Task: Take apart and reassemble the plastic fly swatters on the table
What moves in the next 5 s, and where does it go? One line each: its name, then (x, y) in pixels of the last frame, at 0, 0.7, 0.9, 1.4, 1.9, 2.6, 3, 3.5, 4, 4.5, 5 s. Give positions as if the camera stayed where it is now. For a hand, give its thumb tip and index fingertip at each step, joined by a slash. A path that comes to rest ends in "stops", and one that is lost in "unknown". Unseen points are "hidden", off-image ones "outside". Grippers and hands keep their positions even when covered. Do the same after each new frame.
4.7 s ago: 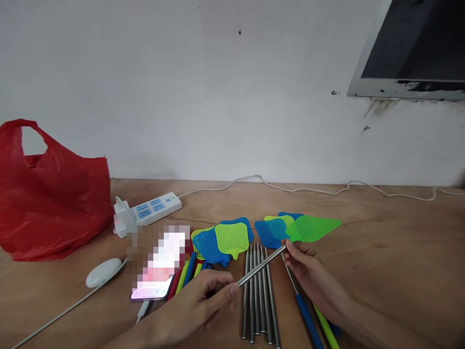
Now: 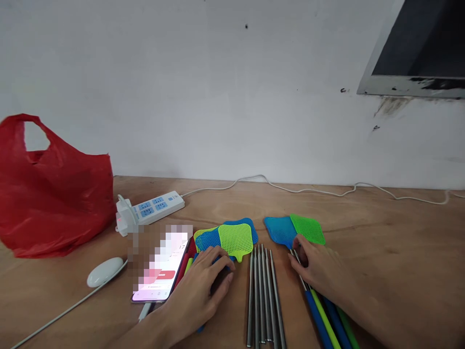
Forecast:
blue fly swatter: (300, 275) (304, 275) (307, 275) (307, 275) (309, 280) stops
lime fly swatter: (307, 274) (308, 274) (311, 274) (312, 274) (315, 279) stops
lime handle grip: (191, 308) (191, 308) (191, 308) (191, 308) (191, 308) (191, 308) (191, 308) (193, 305) (191, 314) (200, 314) (225, 301)
steel telescopic rod: (278, 298) (278, 298) (278, 298) (278, 298) (278, 298) (283, 302) (284, 304) stops
left hand: (231, 273)/(237, 276) (231, 273)/(237, 276) (231, 273)/(237, 276) (229, 271)/(235, 271) (219, 258)/(208, 273) (217, 270)/(206, 283) (212, 263)/(206, 273) (203, 269)/(199, 269) (210, 262)/(206, 272) (222, 279)/(213, 300) (232, 284)/(228, 282)
right hand: (293, 254)/(295, 255) (298, 255)/(301, 252) (302, 256)/(301, 253) (299, 249)/(308, 251) (284, 276)/(281, 280) (280, 287)/(283, 294) (280, 284)/(284, 293) (280, 284)/(284, 293) (280, 284)/(283, 293) (280, 283)/(284, 291) (282, 282)/(283, 287)

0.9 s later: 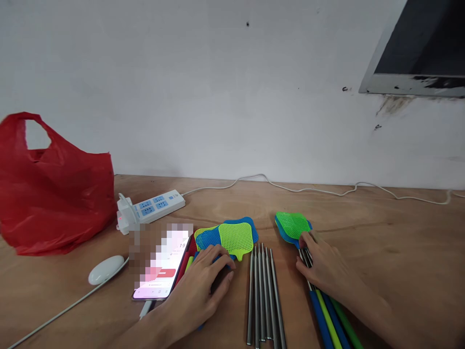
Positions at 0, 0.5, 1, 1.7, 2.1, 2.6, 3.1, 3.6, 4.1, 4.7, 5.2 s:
lime handle grip: (191, 305) (191, 305) (191, 305) (191, 305) (191, 305) (193, 302) (191, 311) (200, 311) (225, 298) (225, 282) (231, 289)
steel telescopic rod: (278, 297) (278, 297) (278, 297) (283, 300) (284, 302) (284, 303) (284, 302) (285, 303) (287, 303) (297, 303) (281, 250)
left hand: (231, 271)/(237, 274) (229, 269)/(235, 269) (219, 256)/(208, 271) (217, 268)/(207, 281) (212, 261)/(207, 271) (203, 267)/(200, 267) (211, 260)/(206, 270) (222, 277)/(213, 297) (232, 282)/(228, 280) (237, 281)/(237, 270) (243, 287)/(243, 290)
right hand: (302, 254)/(301, 252) (299, 247)/(308, 250) (284, 275)/(281, 278) (280, 286)/(283, 293) (280, 283)/(284, 291) (280, 282)/(284, 291) (280, 282)/(283, 292) (280, 281)/(284, 290) (282, 281)/(283, 285) (286, 273)/(283, 269) (298, 242)/(293, 241)

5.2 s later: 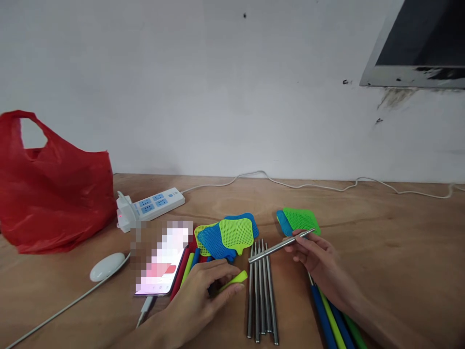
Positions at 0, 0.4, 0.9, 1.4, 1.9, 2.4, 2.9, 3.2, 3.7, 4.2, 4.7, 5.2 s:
lime handle grip: (230, 284) (226, 282) (228, 283) (237, 283) (251, 271) (330, 311) (334, 312) (333, 313) (351, 334) (353, 335) (352, 336) (349, 339)
steel telescopic rod: (280, 245) (278, 252) (279, 255) (273, 265) (282, 251) (313, 262) (311, 264) (311, 265) (302, 300) (303, 305) stops
lime mesh swatter head: (236, 234) (236, 234) (236, 234) (236, 234) (236, 234) (236, 242) (237, 262) (237, 263) (233, 252) (233, 253) (231, 257) (237, 265)
left hand: (243, 282)/(243, 285) (241, 278)/(243, 284) (244, 281)/(242, 291) (248, 285)/(246, 289) (243, 279)/(245, 276) (236, 275)/(240, 250) (239, 289)/(239, 245) (241, 292)/(235, 244) (239, 275)/(228, 237) (235, 264)/(225, 233) (225, 253)/(221, 235) (231, 259)/(224, 241)
right hand: (297, 237)/(293, 236) (295, 243)/(290, 240) (290, 254)/(286, 250) (284, 262)/(278, 260) (295, 243)/(286, 245) (302, 232)/(304, 253) (298, 236)/(301, 259) (297, 236)/(301, 259) (277, 278)/(271, 299) (274, 286)/(269, 306) (274, 285)/(271, 310) (272, 294)/(269, 313)

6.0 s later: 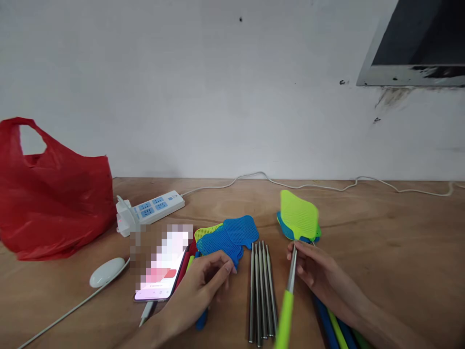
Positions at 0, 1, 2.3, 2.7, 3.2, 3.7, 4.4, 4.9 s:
lime handle grip: (285, 322) (242, 297) (232, 301) (229, 295) (238, 287) (299, 318) (348, 327) (350, 328)
steel telescopic rod: (291, 278) (271, 270) (264, 284) (264, 277) (268, 273) (302, 263) (318, 270) (319, 272)
lime mesh swatter head: (299, 215) (325, 232) (331, 247) (336, 249) (330, 247) (307, 211) (293, 225) (290, 226)
left hand: (236, 261)/(233, 278) (252, 293)/(253, 290) (253, 296)/(243, 317) (234, 294)/(226, 314) (248, 288)/(242, 306) (246, 276)/(246, 292) (222, 253)/(216, 264) (223, 275)/(205, 292)
right hand: (294, 242)/(288, 248) (291, 249)/(289, 252) (293, 255)/(289, 260) (314, 244)/(296, 256) (303, 247)/(289, 258) (299, 235)/(297, 244) (303, 244)/(315, 260) (271, 264)/(278, 272)

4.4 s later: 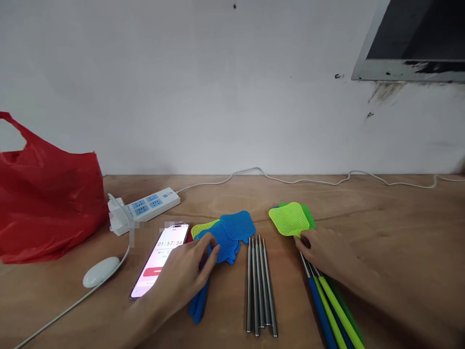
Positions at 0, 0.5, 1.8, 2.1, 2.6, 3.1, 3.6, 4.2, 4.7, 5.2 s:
blue handle grip: (201, 298) (202, 298) (223, 299) (230, 285) (229, 280) (229, 281) (229, 284) (326, 299) (326, 305) (330, 307)
steel telescopic rod: (270, 288) (270, 288) (286, 279) (286, 243) (275, 243) (268, 251) (263, 257) (299, 248) (297, 253) (297, 254)
blue mesh swatter head: (237, 226) (237, 226) (237, 226) (237, 226) (237, 226) (237, 226) (237, 226) (237, 226) (233, 233) (228, 241)
left hand: (219, 249)/(213, 259) (220, 270)/(202, 288) (224, 299)/(209, 319) (231, 289)/(223, 302) (231, 283)/(228, 287) (231, 286)/(231, 289) (233, 289)/(232, 287) (237, 275)/(241, 258) (246, 262)/(242, 240) (240, 259)/(237, 243)
right hand: (298, 238)/(309, 252) (268, 258)/(275, 265) (276, 255)/(287, 264) (283, 230)/(287, 237) (284, 230)/(277, 237) (283, 233)/(274, 238) (276, 243)/(268, 251) (290, 223)/(288, 240) (286, 226)/(283, 248) (284, 228)/(281, 250)

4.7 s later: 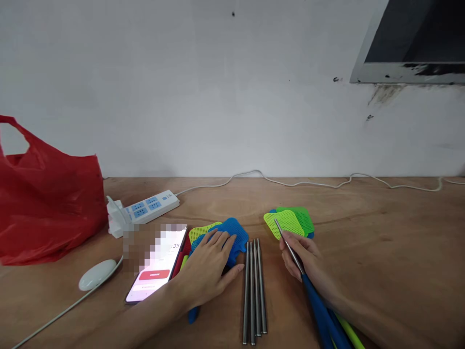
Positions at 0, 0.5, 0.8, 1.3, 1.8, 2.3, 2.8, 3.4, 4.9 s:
blue handle grip: (323, 312) (327, 314) (327, 315) (326, 315) (325, 315) (323, 312) (324, 314) (332, 319) (341, 329)
steel telescopic rod: (294, 257) (293, 258) (291, 259) (289, 262) (287, 262) (287, 261) (287, 262) (284, 273) (283, 293)
blue mesh swatter head: (230, 236) (225, 244) (223, 245) (223, 246) (224, 247) (221, 245) (222, 243) (225, 238) (221, 251)
left hand: (243, 265)/(240, 244) (238, 263)/(234, 247) (232, 264)/(230, 243) (229, 266)/(227, 238) (229, 267)/(225, 240) (225, 260)/(222, 236) (227, 255)/(221, 234) (229, 253)/(221, 229) (219, 245)/(214, 218)
right hand: (284, 230)/(280, 252) (282, 232)/(279, 254) (279, 233)/(277, 256) (275, 236)/(274, 260) (273, 236)/(273, 261) (274, 237)/(273, 261) (273, 237)/(273, 261) (266, 251)/(256, 260) (259, 276)/(250, 293)

